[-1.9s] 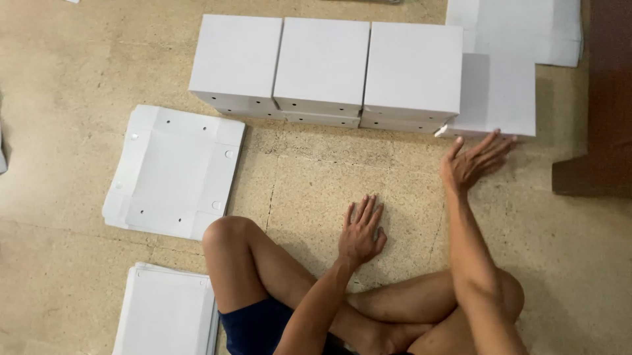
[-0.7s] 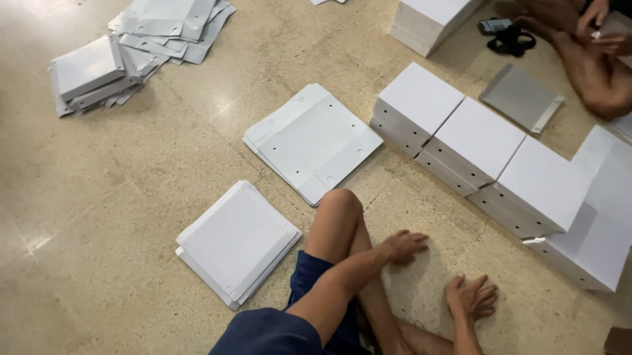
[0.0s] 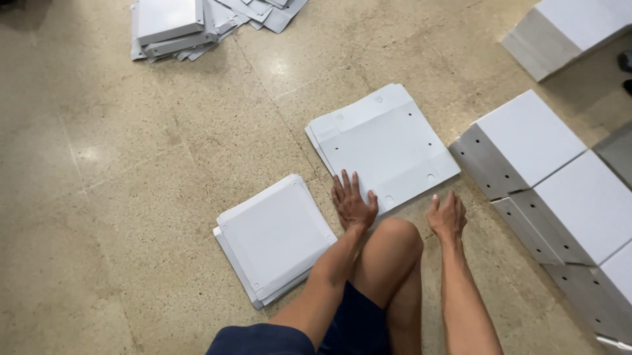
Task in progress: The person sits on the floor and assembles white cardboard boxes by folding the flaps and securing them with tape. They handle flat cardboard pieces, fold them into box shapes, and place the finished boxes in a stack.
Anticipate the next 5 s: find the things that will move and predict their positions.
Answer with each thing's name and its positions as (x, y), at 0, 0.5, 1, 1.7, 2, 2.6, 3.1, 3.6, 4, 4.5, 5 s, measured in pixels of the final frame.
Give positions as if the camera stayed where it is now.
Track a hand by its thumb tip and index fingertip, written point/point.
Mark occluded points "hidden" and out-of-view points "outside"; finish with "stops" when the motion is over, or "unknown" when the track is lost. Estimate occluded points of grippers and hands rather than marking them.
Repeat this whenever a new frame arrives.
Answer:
right hand: (436, 196)/(452, 192) (429, 169)/(464, 162) (429, 166)/(464, 163) (428, 165)/(464, 155) (428, 165)/(463, 155) (428, 165)/(470, 154) (429, 166)/(467, 154) (430, 167)/(469, 153) (429, 167)/(476, 153) (430, 166)/(473, 151) (437, 157)/(482, 139)

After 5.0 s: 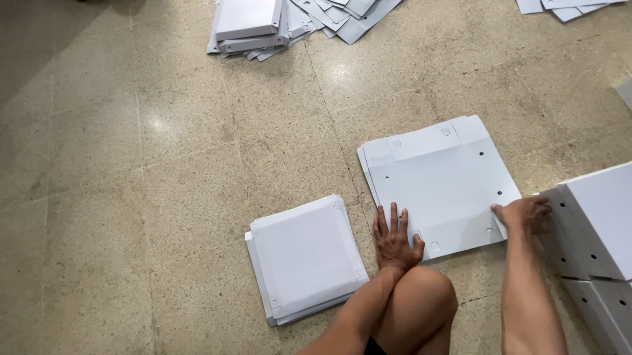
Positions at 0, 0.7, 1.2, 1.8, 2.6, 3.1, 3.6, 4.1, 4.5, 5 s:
white and grey cardboard box blank: (444, 187) (445, 188) (421, 197) (434, 218) outside outside outside outside outside outside
left hand: (418, 238)/(406, 209) (420, 240)/(408, 209) (421, 241)/(408, 213) (424, 240)/(400, 209) (423, 240)/(406, 212) (426, 242)/(409, 214) (424, 240)/(409, 213) (412, 229)/(405, 215) outside/(504, 351) outside/(460, 336)
right hand: (491, 206)/(551, 199) (510, 197)/(508, 192) (438, 233)/(448, 238) (493, 276)/(507, 305) outside outside outside outside outside outside

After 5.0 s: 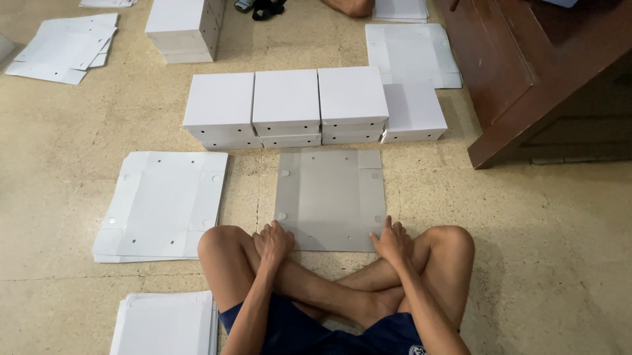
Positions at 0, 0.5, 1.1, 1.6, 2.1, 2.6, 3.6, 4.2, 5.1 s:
left hand: (289, 234)/(277, 231) (286, 234)/(282, 232) (313, 247)/(314, 235) (316, 249)/(315, 235) (318, 248)/(315, 235) (319, 245)/(316, 237) (353, 237)/(348, 209) stops
right hand: (370, 235)/(391, 219) (373, 233)/(398, 219) (376, 231)/(393, 224) (376, 227)/(393, 222) (375, 225)/(393, 223) (357, 226)/(361, 224) (368, 219)/(378, 214) (369, 205)/(370, 205) (345, 199)/(352, 182)

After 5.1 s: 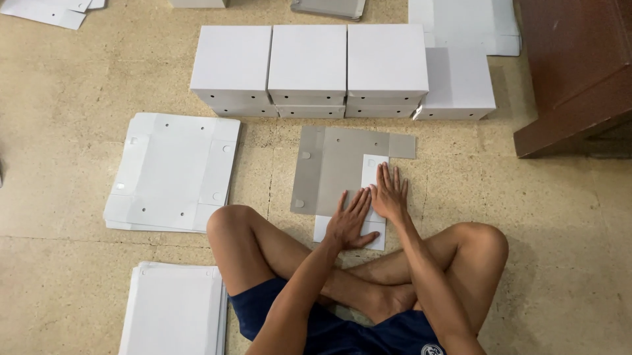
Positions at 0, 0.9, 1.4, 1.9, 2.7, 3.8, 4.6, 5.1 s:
right hand: (371, 185)/(379, 166) (374, 223)/(374, 204) (372, 214)/(378, 199) (387, 184)/(389, 180) (401, 155)/(409, 148) (354, 151)/(363, 132) (353, 145)/(366, 129) (354, 146)/(375, 130)

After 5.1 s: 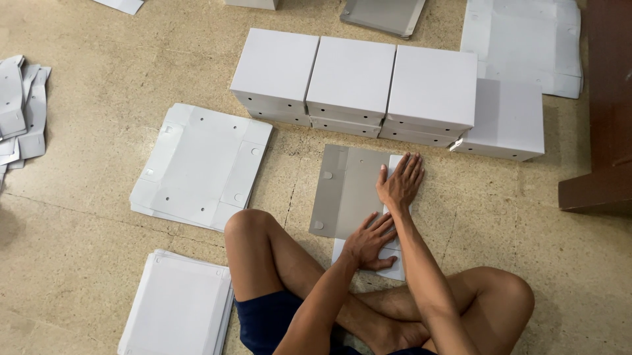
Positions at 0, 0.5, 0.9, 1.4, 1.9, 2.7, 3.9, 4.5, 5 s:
left hand: (395, 260)/(402, 230) (396, 260)/(401, 230) (396, 261)/(402, 230) (395, 261)/(400, 230) (394, 261)/(395, 234) (394, 261)/(388, 237) (392, 258)/(395, 221) (388, 239)/(387, 213) (395, 241)/(384, 214)
right hand: (383, 168)/(408, 155) (383, 169)/(404, 156) (378, 169)/(403, 155) (378, 171)/(396, 155) (378, 176)/(390, 159) (382, 186)/(391, 168) (382, 204)/(390, 184) (383, 210)/(389, 191) (382, 227)/(393, 208)

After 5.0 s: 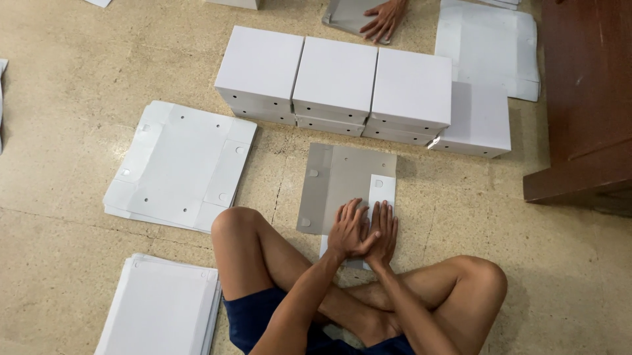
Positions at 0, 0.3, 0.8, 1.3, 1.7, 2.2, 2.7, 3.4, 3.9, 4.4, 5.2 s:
left hand: (380, 235)/(368, 209) (379, 230)/(366, 207) (378, 229)/(365, 210) (374, 225)/(366, 213) (318, 217)/(296, 204) (328, 250)/(341, 222) (327, 244)/(337, 198) (331, 214)/(340, 180) (327, 224)/(339, 181) (325, 213)/(343, 182) (325, 240)/(340, 180)
right hand: (366, 223)/(377, 204) (351, 236)/(372, 211) (339, 246)/(354, 221) (338, 252)/(354, 229) (325, 257)/(353, 224) (329, 259)/(345, 224) (325, 258)/(342, 226) (325, 257)/(341, 225) (325, 257)/(341, 225) (325, 256)/(341, 225) (325, 265)/(341, 224)

